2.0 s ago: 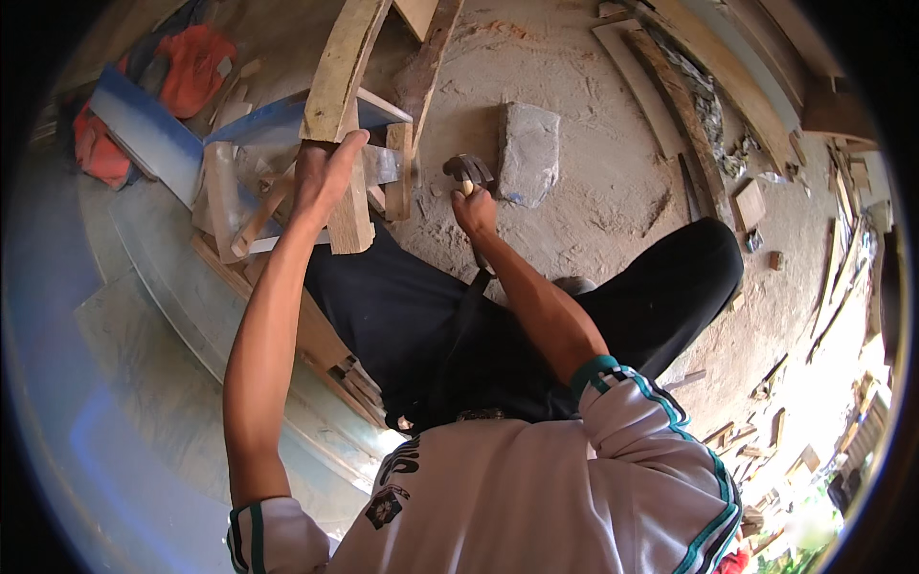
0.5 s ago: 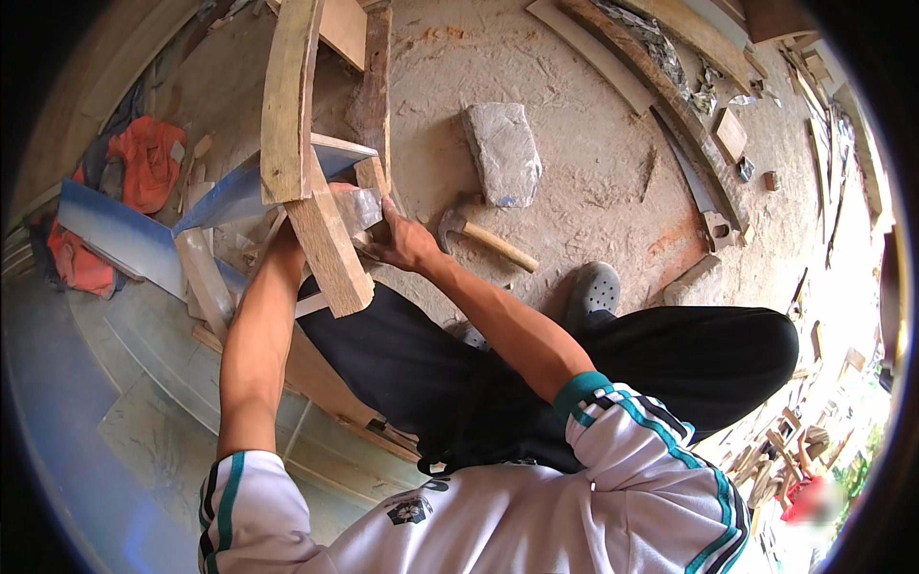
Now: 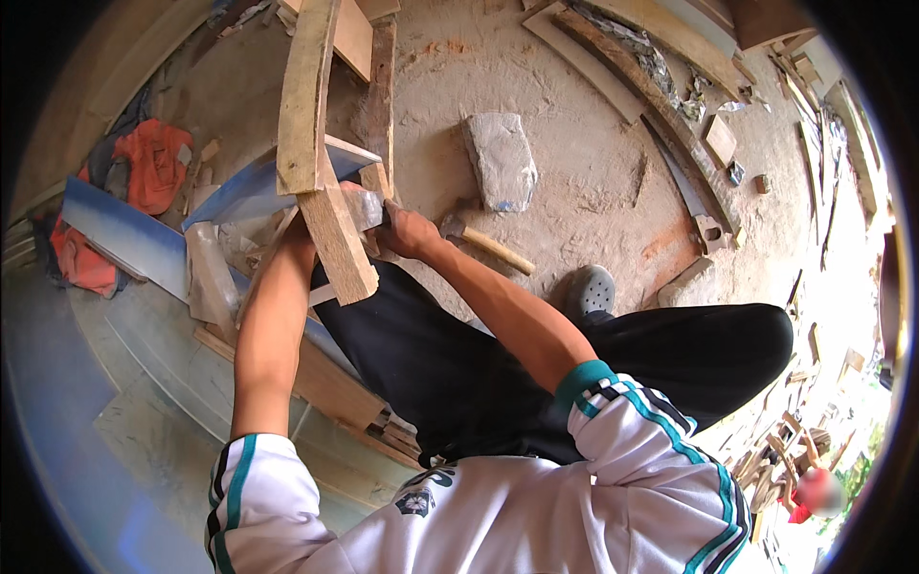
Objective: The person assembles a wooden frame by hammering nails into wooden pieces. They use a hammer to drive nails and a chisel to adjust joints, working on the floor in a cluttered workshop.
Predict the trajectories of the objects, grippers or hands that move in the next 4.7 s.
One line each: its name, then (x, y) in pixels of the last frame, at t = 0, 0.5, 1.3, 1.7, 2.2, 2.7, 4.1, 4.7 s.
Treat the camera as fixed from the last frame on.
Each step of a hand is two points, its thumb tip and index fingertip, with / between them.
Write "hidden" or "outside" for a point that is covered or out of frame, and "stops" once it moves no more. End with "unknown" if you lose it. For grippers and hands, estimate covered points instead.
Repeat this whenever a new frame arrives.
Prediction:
left hand: (349, 190)/(368, 195) (345, 174)/(359, 176) (329, 177)/(341, 177) (294, 200)/(296, 205) (554, 178)/(536, 153) (628, 228)/(617, 217) (546, 187)/(546, 179) (500, 158)/(498, 152)
right hand: (373, 233)/(391, 203) (383, 222)/(377, 187) (401, 230)/(397, 184) (522, 214)/(527, 204) (589, 194)/(599, 182) (633, 250)/(635, 251) (542, 203)/(538, 228) (469, 213)/(486, 236)

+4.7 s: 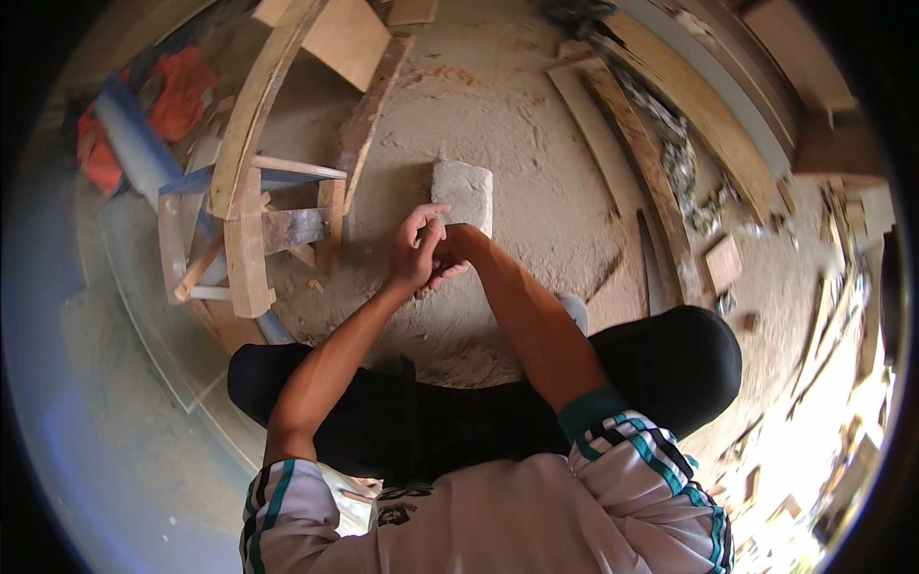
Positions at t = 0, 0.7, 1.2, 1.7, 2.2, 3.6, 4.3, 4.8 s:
claw hammer with wooden handle: hidden (399, 302) (382, 287) (382, 287) (382, 287) (382, 287) (386, 292) (379, 295)
curved wooden frame: (258, 172) (260, 184) (258, 166) (255, 169) (258, 166) (257, 171) (236, 194) (232, 194)
left hand: (434, 218)/(442, 208) (332, 234)/(289, 245) (332, 233)/(292, 219) (336, 231)/(300, 216) (338, 232)/(309, 216) (318, 214)/(293, 202) (309, 224)/(284, 202) (294, 217)/(283, 206)
right hand: (408, 253)/(419, 281) (396, 286)/(408, 296) (341, 237)/(336, 189) (339, 233)/(336, 191) (338, 235)/(335, 192) (333, 235)/(332, 186) (381, 272)/(412, 259) (406, 268)/(419, 256)

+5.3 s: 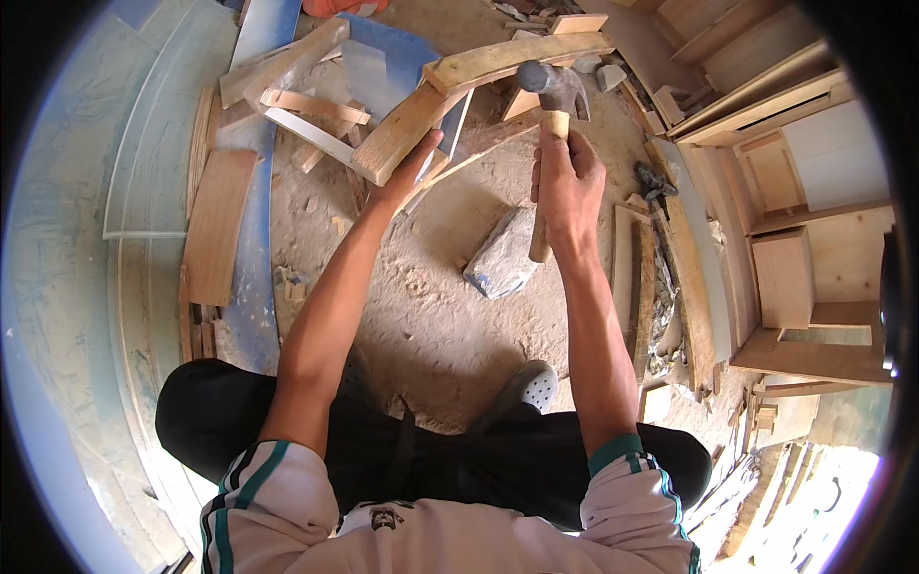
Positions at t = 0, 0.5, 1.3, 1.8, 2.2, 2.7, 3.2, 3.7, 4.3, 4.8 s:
claw hammer with wooden handle: (554, 132) (483, 60) (490, 76) (482, 115) (560, 164) (473, 240) (444, 278) (444, 291) stops
curved wooden frame: (454, 80) (444, 87) (437, 93) (486, 71) (447, 84) (444, 88) (440, 90) (446, 87) (440, 85) (415, 87)
left hand: (436, 137)/(424, 125) (437, 136)/(422, 121) (439, 135)/(423, 121) (439, 136)/(425, 113) (437, 135)/(416, 115) (431, 129)/(412, 117) (435, 134)/(408, 119) (434, 132)/(413, 119) (433, 185)/(384, 151) (413, 199)/(370, 194)
right hand: (542, 141)/(548, 140) (458, 82)/(486, 44) (469, 99)/(478, 66) (458, 133)/(470, 102) (535, 154)/(551, 151) (465, 251)/(472, 236) (427, 282)/(426, 277) (425, 271)/(430, 264) (492, 111)/(494, 107) (419, 192)/(431, 150)

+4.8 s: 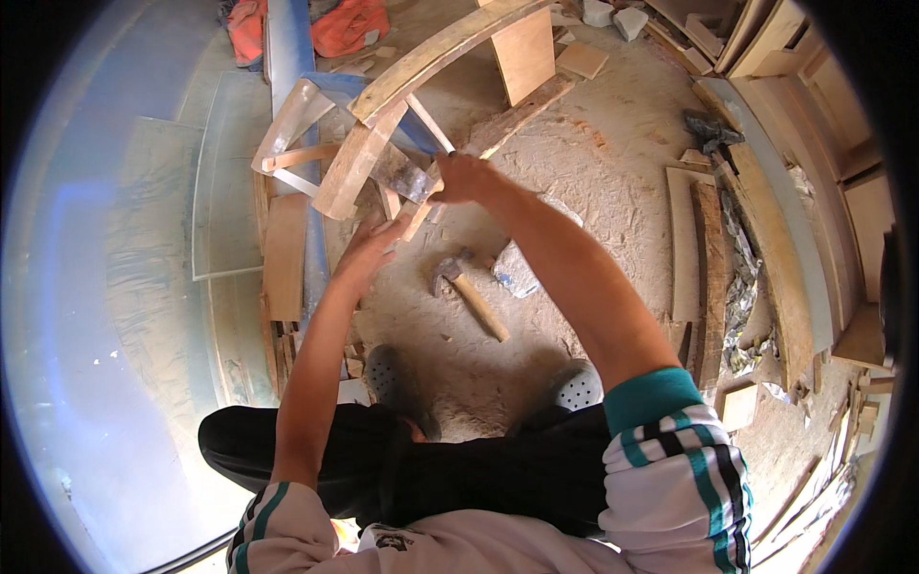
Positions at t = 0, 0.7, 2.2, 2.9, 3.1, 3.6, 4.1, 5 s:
curved wooden frame: (391, 109) (391, 105) (398, 103) (408, 97) (406, 100) stops
left hand: (398, 216)/(383, 213) (322, 187)/(345, 193) (341, 175)/(359, 181) (409, 137)/(387, 117) (405, 139)/(384, 121) (407, 141)/(383, 127) (404, 144)/(379, 132) (402, 147)/(380, 130)
right hand: (431, 201)/(441, 157) (405, 195)/(421, 162) (429, 166)/(455, 133) (436, 170)/(457, 137) (437, 176)/(459, 142) (444, 180)/(466, 149) (440, 183)/(468, 155) (444, 184)/(462, 160)

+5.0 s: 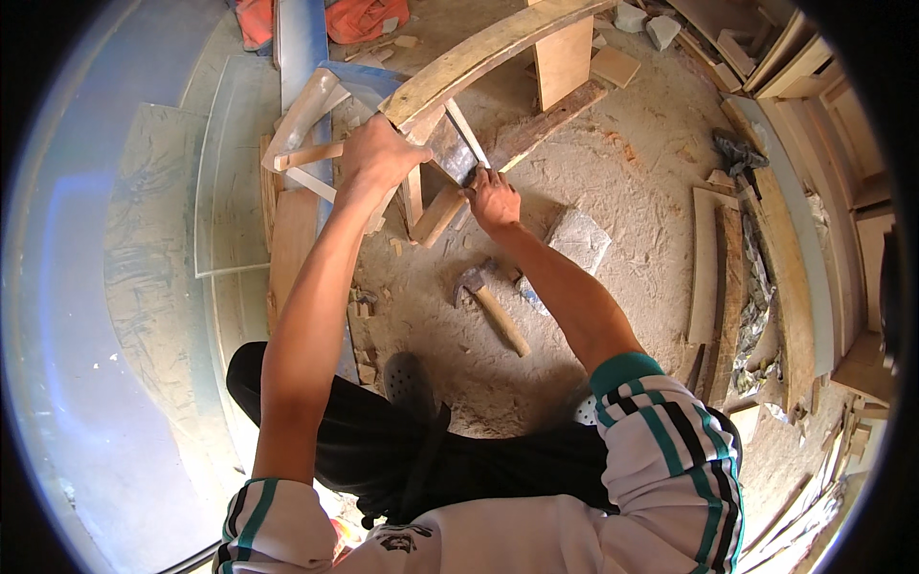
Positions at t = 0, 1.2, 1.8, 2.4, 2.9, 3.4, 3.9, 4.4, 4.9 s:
curved wooden frame: (424, 108) (427, 106) (423, 109) (389, 170) stops
left hand: (424, 154)/(399, 133) (427, 151)/(394, 148) (432, 162)/(389, 123) (293, 158)/(294, 147) (409, 256)/(404, 255) (420, 258)/(416, 252) (287, 385)/(281, 385) (408, 549)/(409, 550) (452, 510)/(452, 508)
right hand: (460, 191)/(481, 166) (442, 178)/(469, 150) (479, 195)/(495, 180) (513, 261)/(521, 252) (581, 253)/(591, 244) (479, 263)/(486, 257) (331, 353)/(335, 347) (393, 520)/(395, 513) (422, 513)/(419, 513)

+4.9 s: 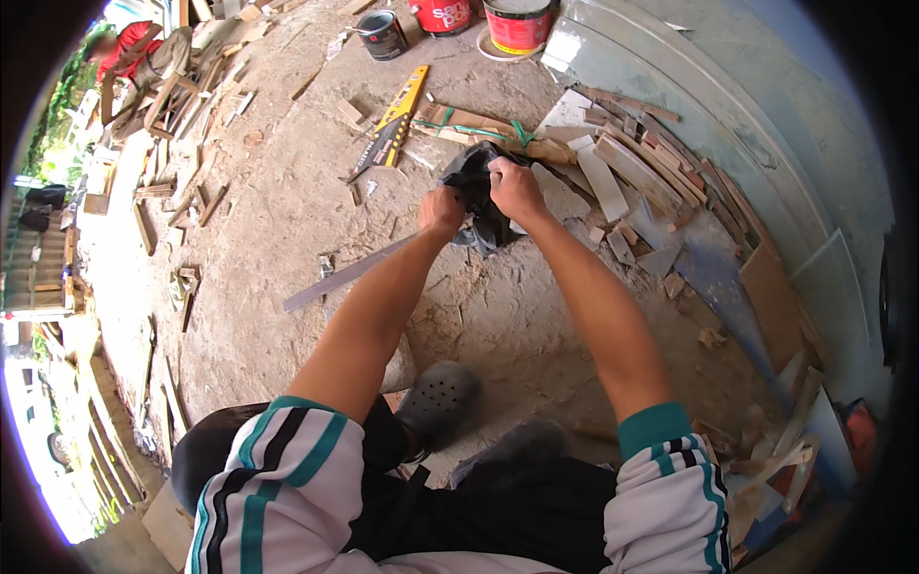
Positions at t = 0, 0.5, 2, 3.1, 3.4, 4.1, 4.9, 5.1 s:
small bunch of nails: hidden hidden hidden (472, 178) (560, 193) (710, 213) (774, 534) (760, 539)
left hand: (462, 199)/(462, 197) (468, 192)/(457, 186) (463, 173)/(461, 169) (483, 176)/(484, 175) (555, 190)/(553, 191) (729, 227)/(718, 224) (769, 552)/(768, 548) (756, 555)/(753, 554)
right hand: (492, 174)/(491, 167) (547, 198)/(550, 196) (566, 229)/(568, 226) (551, 228)/(555, 224) (565, 211)/(566, 201) (668, 263)/(676, 247) (650, 467)/(652, 464) (612, 508)/(612, 506)

